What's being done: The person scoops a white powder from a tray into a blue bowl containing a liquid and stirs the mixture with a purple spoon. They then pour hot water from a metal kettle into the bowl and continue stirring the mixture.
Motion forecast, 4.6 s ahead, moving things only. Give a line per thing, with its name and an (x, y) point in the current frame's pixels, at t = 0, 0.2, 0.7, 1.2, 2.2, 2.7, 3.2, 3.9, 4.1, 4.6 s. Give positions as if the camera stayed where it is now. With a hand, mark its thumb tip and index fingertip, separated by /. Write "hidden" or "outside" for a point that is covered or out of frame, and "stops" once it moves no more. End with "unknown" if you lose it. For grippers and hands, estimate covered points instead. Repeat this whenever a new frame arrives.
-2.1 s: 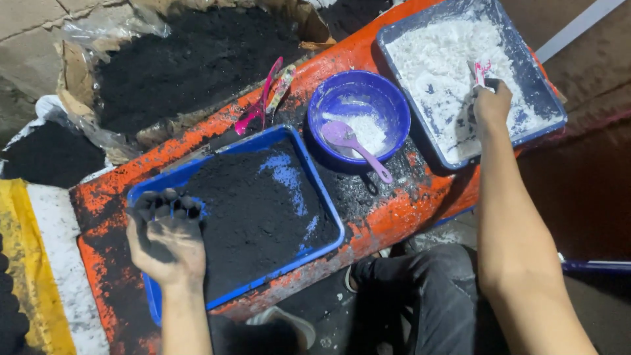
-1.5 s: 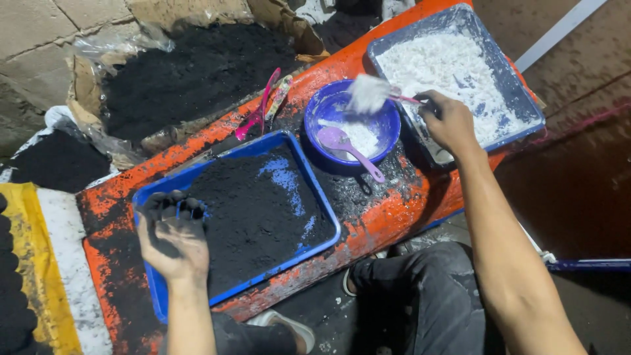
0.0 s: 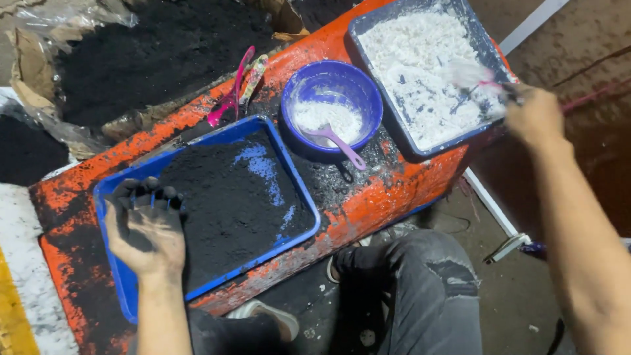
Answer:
pink plastic scoop: (489, 83) (458, 83) (444, 66) (470, 103) (449, 127) (461, 90) (404, 58) (464, 112) (494, 102) (453, 128)
left hand: (109, 201)/(134, 188) (108, 199)/(132, 184) (114, 200)/(137, 185) (113, 201)/(135, 187) (112, 202)/(132, 188) (115, 198)/(137, 185) (101, 205)/(123, 191) (102, 208)/(122, 192) (102, 208)/(122, 193) (82, 217)/(102, 201)
right hand: (504, 97)/(506, 88) (495, 96)/(483, 83) (470, 76)/(469, 65) (512, 102)/(489, 92) (471, 115)/(462, 127) (495, 85)/(491, 103) (441, 55)/(427, 47) (508, 124)/(487, 102) (526, 109)/(524, 88) (476, 123)/(459, 125)

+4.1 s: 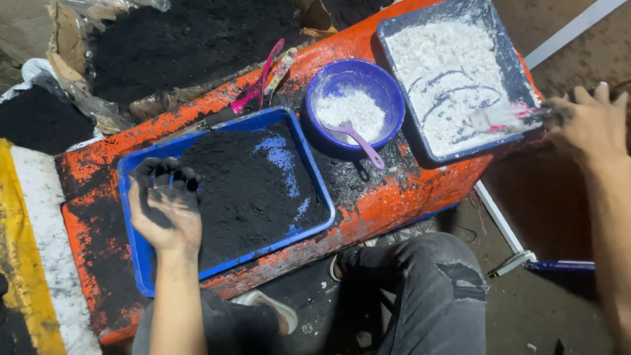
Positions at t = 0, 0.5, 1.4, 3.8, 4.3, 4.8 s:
pink plastic scoop: (515, 116) (473, 138) (427, 79) (474, 96) stops
left hand: (137, 177)/(156, 165) (117, 184)/(136, 171) (114, 179)/(133, 169) (108, 255)/(136, 241) (103, 254)/(130, 240) (173, 227)/(175, 228)
right hand: (547, 126)/(548, 105) (498, 134)/(479, 135) (455, 73)/(448, 70) unknown

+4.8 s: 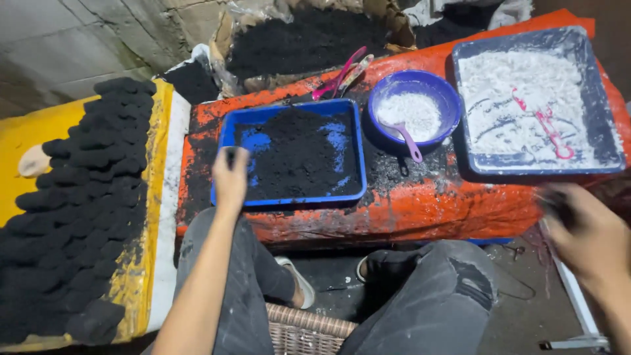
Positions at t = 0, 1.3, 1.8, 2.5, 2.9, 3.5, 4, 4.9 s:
purple spoon: (406, 136) (406, 136) (406, 136) (406, 136) (410, 134) (427, 127) (423, 129) (409, 125)
left hand: (243, 149)/(244, 153) (303, 182)/(291, 139) (242, 183)/(238, 159) (274, 177)/(254, 140) (275, 165)/(272, 134) (272, 159)/(275, 136) stops

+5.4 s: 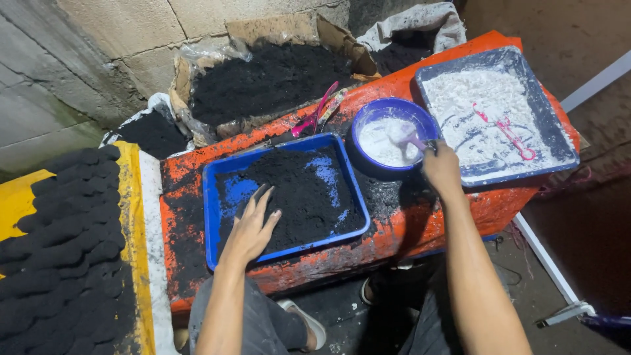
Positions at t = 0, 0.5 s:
right hand: (421, 152)/(425, 147) (430, 156)/(440, 153)

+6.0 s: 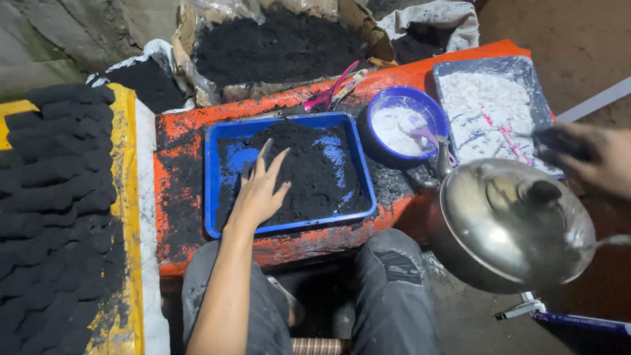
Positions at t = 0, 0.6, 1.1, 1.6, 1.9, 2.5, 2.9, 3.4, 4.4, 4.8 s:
purple spoon: (430, 137) (430, 137) (430, 137) (430, 137) (430, 137) (430, 137) (430, 137) (430, 137) (430, 137) (317, 173)
round blue bowl: (407, 124) (407, 124) (407, 124) (407, 124) (407, 124) (422, 120) (380, 157) (337, 177) (310, 178) (297, 167)
metal kettle: (513, 219) (543, 350) (496, 330) (496, 330) (496, 330) hidden hidden hidden hidden hidden
left hand: (291, 181)/(290, 146) (292, 190)/(292, 153) (294, 194)/(291, 157) (295, 192)/(293, 157) (295, 188)/(293, 155) (296, 190)/(291, 152) (294, 170)/(287, 163) (276, 166)/(270, 172) (267, 162)/(258, 159) (254, 160)/(243, 158)
right hand: (544, 152)/(539, 139) (558, 346)/(565, 329) unknown

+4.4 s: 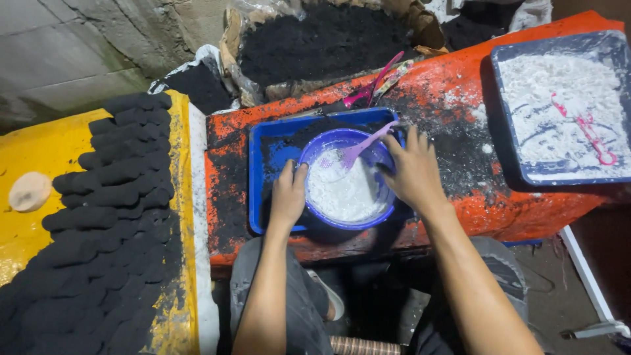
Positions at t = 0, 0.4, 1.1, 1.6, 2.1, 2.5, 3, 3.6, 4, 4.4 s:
purple spoon: (365, 145) (354, 173) (370, 162) (361, 155) (353, 155) (358, 161) (381, 157) (369, 192) (360, 193) (377, 160)
round blue bowl: (347, 179) (334, 168) (345, 165) (341, 164) (342, 163) (341, 165) (344, 165) stops
left hand: (303, 165)/(295, 161) (291, 162)/(281, 160) (313, 172)/(303, 151) (310, 167)/(302, 149) (308, 161)/(300, 149) (302, 161)/(294, 153) (307, 164)/(301, 151) (309, 165)/(304, 153) (309, 162)/(302, 154) (308, 158)/(304, 153)
right hand: (381, 170)/(381, 136) (363, 191)/(366, 163) (381, 174)/(382, 164) (361, 165)/(362, 150) (354, 164)/(347, 147) (369, 165)/(353, 157) (389, 159)/(388, 156) (375, 194)/(383, 201) (355, 198)/(364, 203) (386, 161)/(386, 145)

